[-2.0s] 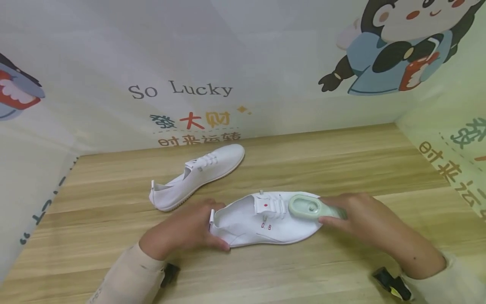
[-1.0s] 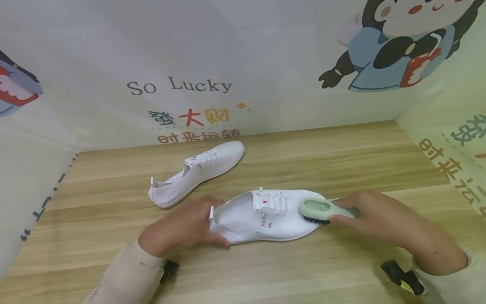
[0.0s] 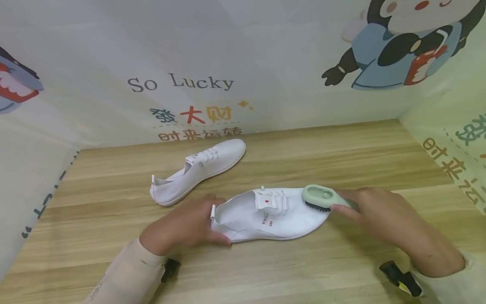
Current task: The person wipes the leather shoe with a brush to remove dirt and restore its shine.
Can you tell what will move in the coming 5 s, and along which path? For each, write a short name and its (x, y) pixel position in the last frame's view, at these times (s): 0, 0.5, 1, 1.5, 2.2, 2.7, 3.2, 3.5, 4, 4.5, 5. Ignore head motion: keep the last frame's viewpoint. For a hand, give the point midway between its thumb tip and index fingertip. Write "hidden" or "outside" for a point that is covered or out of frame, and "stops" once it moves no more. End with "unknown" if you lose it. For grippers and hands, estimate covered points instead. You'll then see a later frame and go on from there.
light green shoe brush: (328, 199) (317, 216) (323, 195) (323, 210) (323, 194) (321, 212) (314, 200) (324, 193) (324, 209) (314, 199) (332, 198)
right hand: (319, 196) (310, 209) (315, 193) (315, 204) (314, 195) (312, 208) (307, 198) (316, 192) (314, 206) (307, 197) (323, 197)

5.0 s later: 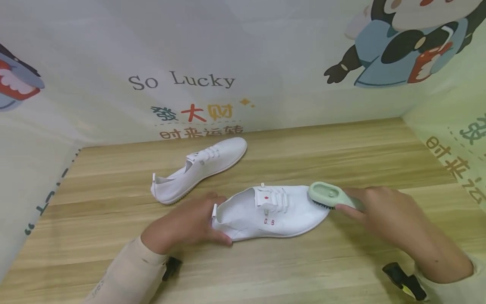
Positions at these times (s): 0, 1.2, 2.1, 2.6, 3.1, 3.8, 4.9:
white leather shoe: (270, 213) (269, 213) (269, 212) (270, 212) (270, 206) (268, 194) (272, 213)
light green shoe brush: (333, 197) (334, 192) (321, 192) (332, 193) (328, 185) (328, 178) (319, 188)
left hand: (225, 220) (226, 218) (226, 219) (227, 218) (226, 210) (225, 192) (221, 196)
right hand: (324, 196) (326, 191) (314, 190) (324, 193) (320, 184) (320, 178) (312, 185)

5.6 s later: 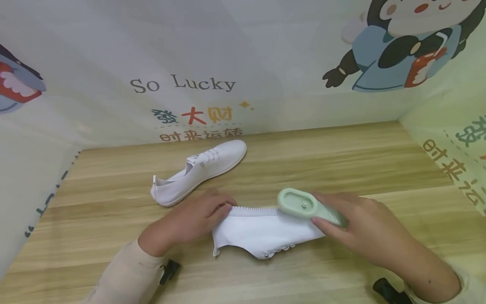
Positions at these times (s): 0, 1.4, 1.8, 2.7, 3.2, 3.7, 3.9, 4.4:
light green shoe brush: (308, 207) (308, 223) (297, 225) (249, 230) (263, 229) (293, 229) (300, 230) (297, 230)
right hand: (301, 202) (310, 221) (299, 225) (254, 229) (267, 227) (295, 227) stops

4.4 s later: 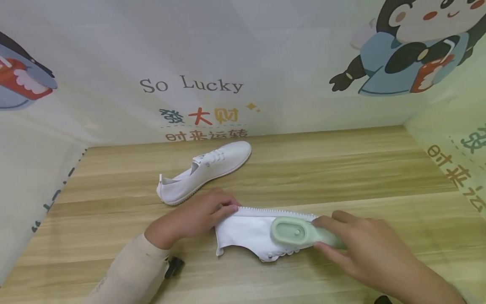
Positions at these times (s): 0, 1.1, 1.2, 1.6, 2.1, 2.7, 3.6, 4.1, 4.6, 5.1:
white leather shoe: (268, 233) (268, 233) (268, 233) (270, 233) (273, 232) (269, 234) (269, 233) (278, 222) (279, 221) (280, 217)
light green shoe brush: (301, 232) (257, 229) (261, 228) (286, 229) (317, 231) (298, 230) (266, 235) (318, 191) (335, 175) (337, 172)
left hand: (233, 206) (233, 205) (234, 205) (233, 205) (233, 205) (233, 205) (234, 204) (234, 194) (234, 195) (231, 192)
right hand: (303, 230) (260, 227) (265, 226) (287, 227) (316, 229) (298, 227) (270, 230) (317, 194) (331, 178) (332, 176)

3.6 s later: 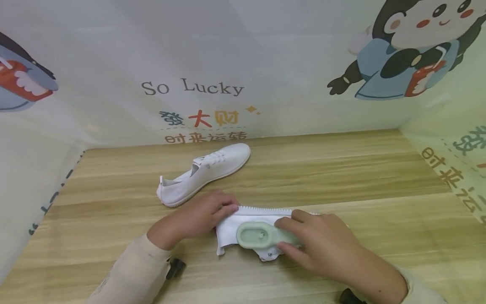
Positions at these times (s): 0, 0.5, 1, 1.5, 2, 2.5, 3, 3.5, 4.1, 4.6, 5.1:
white leather shoe: (270, 233) (278, 222) (279, 222) (280, 218) (279, 211) (281, 201) (282, 195) (289, 176) (309, 163) stops
light green shoe brush: (267, 236) (317, 192) (334, 176) (336, 173) (338, 172) (335, 175) (333, 178) (332, 182) (320, 201) (318, 203) (315, 207)
left hand: (234, 206) (234, 195) (234, 197) (231, 194) (224, 194) (231, 200) (238, 195) (249, 183) (265, 166) (262, 161) (211, 162)
right hand: (270, 231) (316, 195) (329, 179) (331, 177) (332, 176) (330, 177) (327, 181) (327, 184) (317, 201) (316, 203) (312, 206)

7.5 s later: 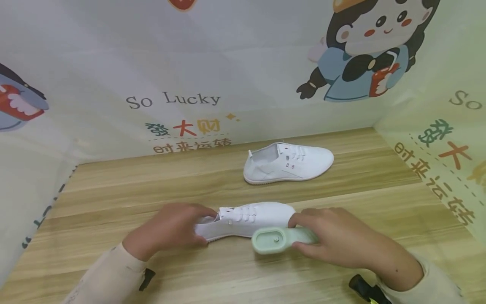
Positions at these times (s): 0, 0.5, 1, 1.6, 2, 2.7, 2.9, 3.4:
white leather shoe: (241, 221) (255, 230) (254, 236) (252, 227) stops
light green shoe brush: (281, 239) (284, 248) (284, 235) (280, 222) (279, 218) (257, 222) (248, 226) (237, 230)
left hand: (209, 225) (226, 234) (227, 242) (220, 225) (221, 227) (221, 236) stops
right hand: (281, 232) (286, 239) (286, 228) (279, 217) (279, 214) (258, 217) (249, 220) (239, 224)

